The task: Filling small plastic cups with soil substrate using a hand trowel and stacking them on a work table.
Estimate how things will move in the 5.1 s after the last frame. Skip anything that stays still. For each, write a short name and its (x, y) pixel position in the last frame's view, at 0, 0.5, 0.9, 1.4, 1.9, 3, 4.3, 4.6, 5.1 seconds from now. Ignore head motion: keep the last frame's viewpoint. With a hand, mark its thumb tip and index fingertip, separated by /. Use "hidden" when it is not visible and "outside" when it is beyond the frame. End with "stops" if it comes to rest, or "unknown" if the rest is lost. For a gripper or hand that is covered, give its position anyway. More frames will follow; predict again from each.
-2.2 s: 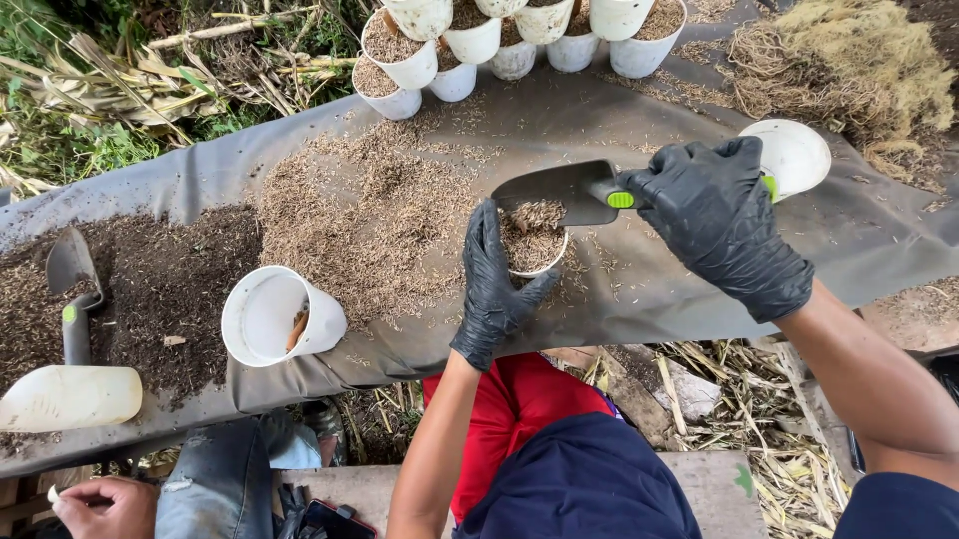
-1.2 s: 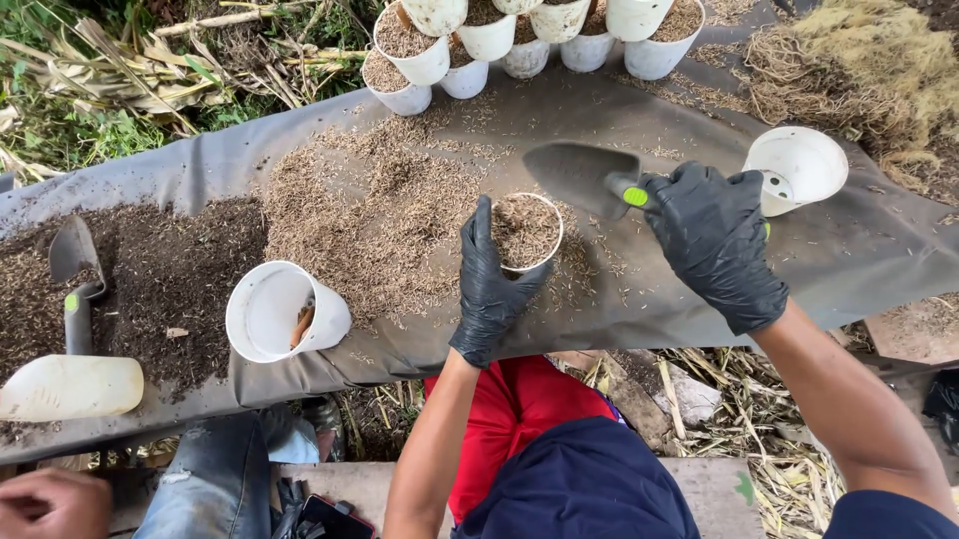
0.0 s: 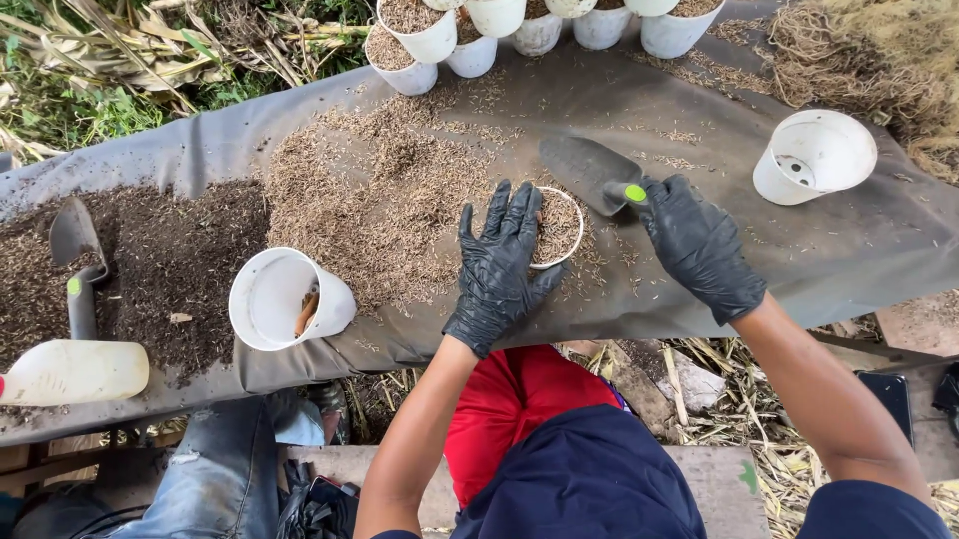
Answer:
left hand: (568, 266)/(541, 196) (566, 280)/(532, 207) (574, 279)/(535, 206) (563, 266)/(522, 197) (551, 247)/(521, 183) (564, 256)/(534, 185) (567, 291)/(551, 242) (552, 285)/(552, 247) (539, 276)/(532, 225)
right hand: (637, 214)/(649, 184) (615, 231)/(632, 182) (547, 259)/(556, 200) (555, 272)/(535, 195) (556, 248)/(542, 175) (551, 287)/(549, 195) (553, 306)/(550, 243) (550, 306)/(551, 261) (550, 297)/(541, 239)

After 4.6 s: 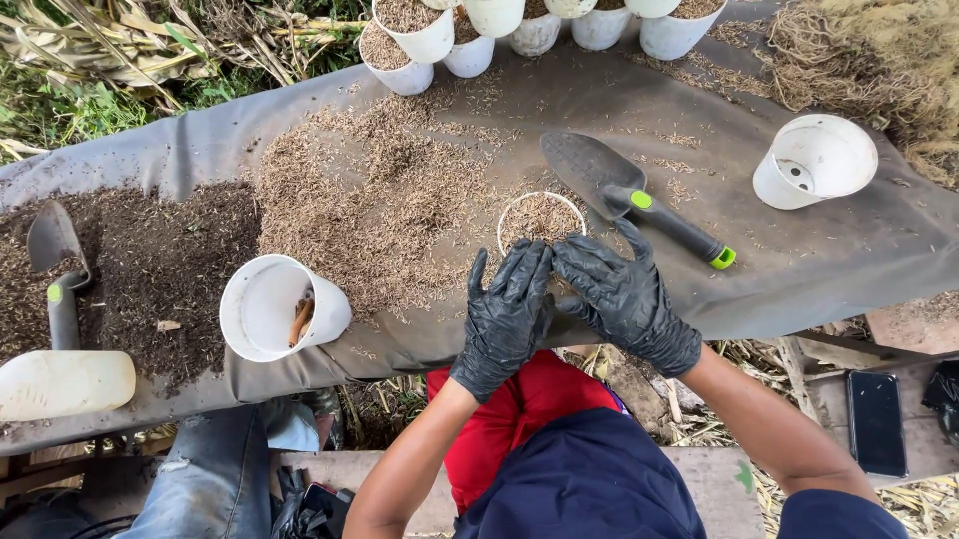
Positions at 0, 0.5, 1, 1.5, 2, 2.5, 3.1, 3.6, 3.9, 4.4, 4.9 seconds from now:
left hand: (555, 289)/(556, 251) (543, 281)/(535, 229) (549, 281)/(540, 229) (563, 278)/(535, 205) (557, 287)/(529, 212) (552, 241)/(501, 179) (562, 281)/(532, 198) (564, 266)/(535, 198) (556, 277)/(542, 202) (548, 268)/(524, 210) (562, 317)/(541, 255)
right hand: (553, 310)/(554, 265) (553, 302)/(543, 242) (548, 289)/(546, 246) (556, 278)/(546, 210) (557, 274)/(543, 194) (566, 271)/(543, 191) (560, 282)/(557, 196) (551, 287)/(545, 212) (575, 253)/(549, 202) (556, 297)/(557, 213) (555, 317)/(549, 254)

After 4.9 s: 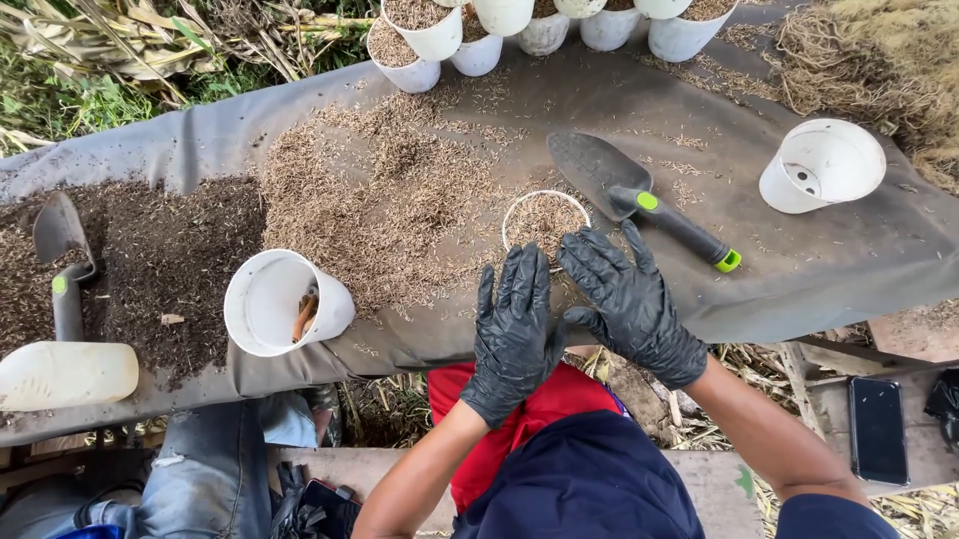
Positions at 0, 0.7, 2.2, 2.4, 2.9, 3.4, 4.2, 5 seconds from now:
left hand: (566, 318)/(547, 255) (569, 300)/(557, 246) (566, 275)/(538, 202) (572, 274)/(541, 200) (574, 283)/(541, 202) (557, 284)/(534, 207) (549, 270)/(534, 207) (575, 280)/(554, 203)
right hand: (559, 318)/(555, 255) (555, 299)/(551, 250) (565, 272)/(542, 212) (571, 267)/(548, 210) (570, 249)/(551, 210) (531, 291)/(539, 213) (556, 295)/(566, 195) (556, 266)/(556, 202)

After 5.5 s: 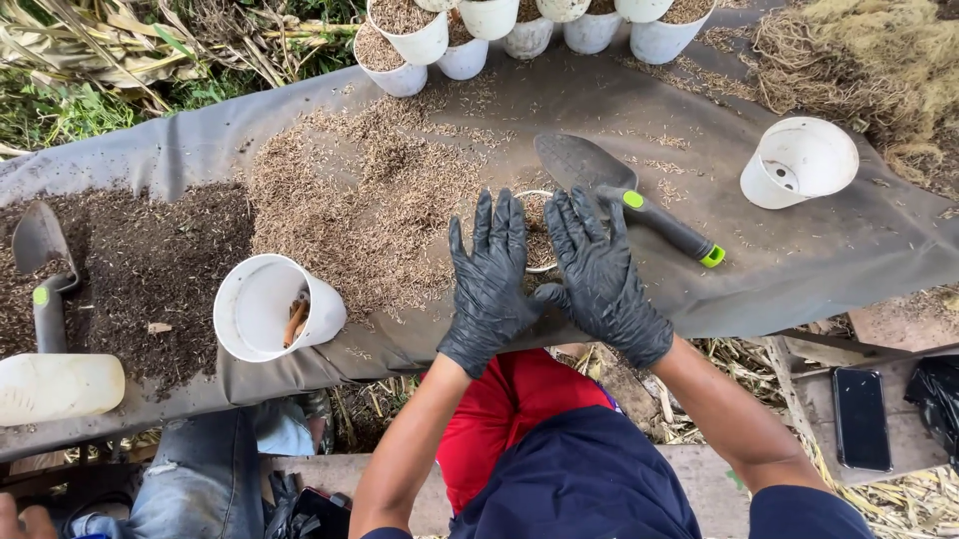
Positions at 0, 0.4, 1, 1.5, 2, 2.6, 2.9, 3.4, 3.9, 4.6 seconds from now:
white cup of substrate with cutting: (536, 231) (536, 231) (536, 231) (536, 231) (536, 231) (536, 231) (536, 231) (536, 231) (539, 240) (518, 187)
left hand: (563, 311)/(524, 202) (542, 256)/(525, 206) (570, 291)/(551, 247) (576, 298)/(564, 246) (567, 304)/(537, 237) (559, 274)/(522, 202) (565, 283)/(534, 197) (543, 271)/(506, 205) (549, 277)/(496, 207) (522, 231)/(466, 187)
right hand: (528, 311)/(543, 212) (518, 298)/(538, 215) (538, 300)/(540, 248) (540, 270)/(526, 206) (555, 276)/(535, 199) (545, 273)/(542, 204) (547, 259)/(537, 206) (556, 280)/(573, 190) (546, 267)/(569, 207) (549, 231)/(563, 183)

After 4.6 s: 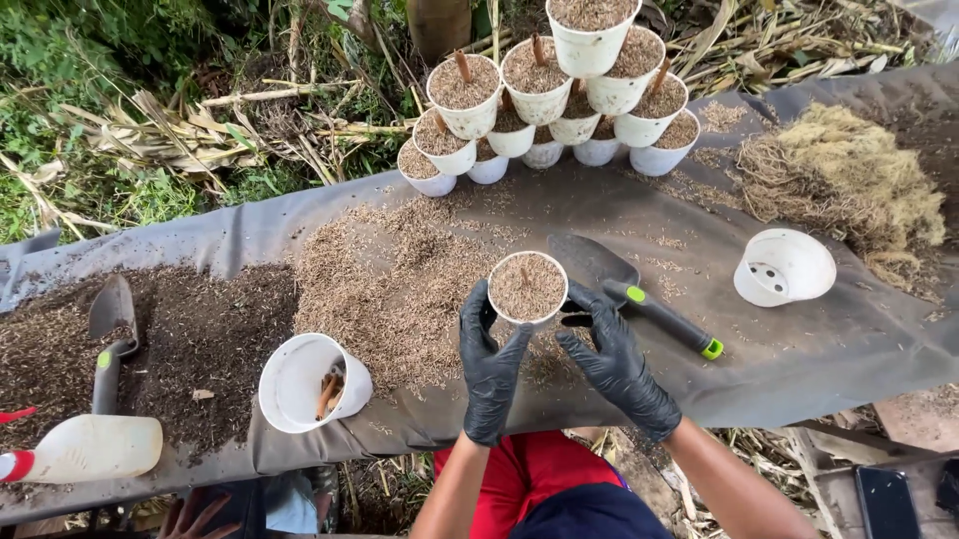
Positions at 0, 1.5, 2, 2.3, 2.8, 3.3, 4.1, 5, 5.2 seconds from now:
white cup of substrate with cutting: (527, 290) (498, 45) stops
left hand: (532, 324)/(483, 284) (489, 78)/(449, 24) (491, 71)/(446, 16) (493, 71)/(444, 17) (491, 75)/(434, 20) (509, 73)/(436, 22) (517, 74)/(437, 23) (511, 85)/(443, 22) (511, 89)/(439, 29)
right hand: (555, 326)/(567, 284) (519, 97)/(540, 36) (519, 97)/(544, 38) (519, 99)/(546, 37) (520, 108)/(547, 46) (570, 92)/(590, 30) (650, 92)/(680, 30) (667, 163)/(689, 108) (662, 161)/(683, 107)

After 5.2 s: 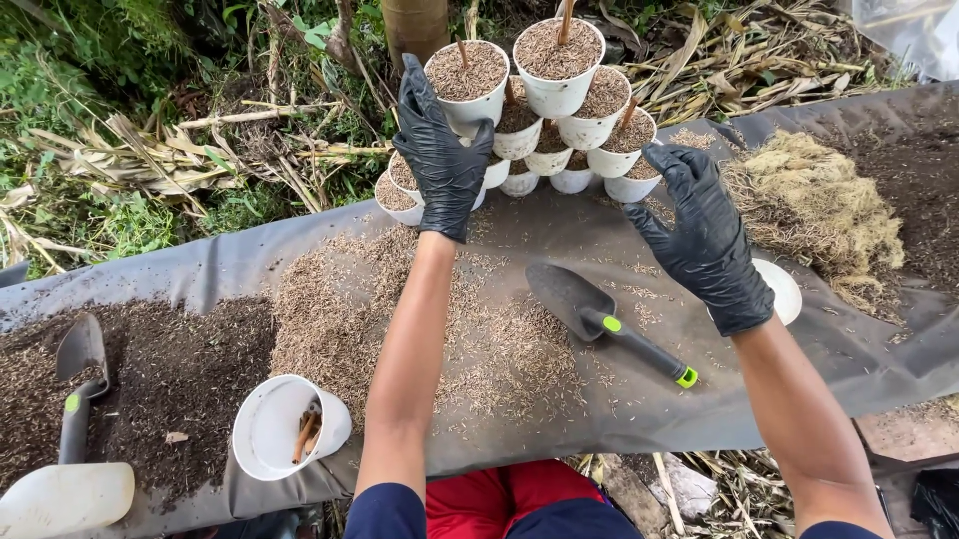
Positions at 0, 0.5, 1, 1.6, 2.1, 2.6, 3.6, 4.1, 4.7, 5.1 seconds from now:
white cup of substrate with cutting: (466, 84) (465, 85) (463, 87) (463, 81) (464, 83) (463, 84) (466, 84) (456, 123) stops
empty white cup with drainage holes: (776, 292) (776, 292) (776, 292) (776, 292) (776, 292) (776, 292) (776, 292) (734, 294) (703, 298) (505, 371)
white cup of substrate with cutting: (559, 64) (559, 64) (552, 69) (543, 69) (547, 68) (546, 71) (529, 110) stops
left hand: (485, 122)/(411, 69) (490, 126)/(407, 82) (489, 119)/(407, 73) (489, 115)/(408, 70) (490, 119)/(409, 79) (488, 120)/(410, 73) (488, 120)/(416, 82) (441, 123)/(341, 109) (448, 392)/(427, 368) (390, 464)/(372, 450)
right hand: (631, 200)/(648, 149) (543, 102)/outside (543, 87)/(593, 5) (525, 89)/(579, 6) (531, 101)/outside (539, 98)/outside (566, 127)/(629, 19) (715, 322)/(741, 258) (680, 329)/(711, 269) (506, 413)/(488, 359)

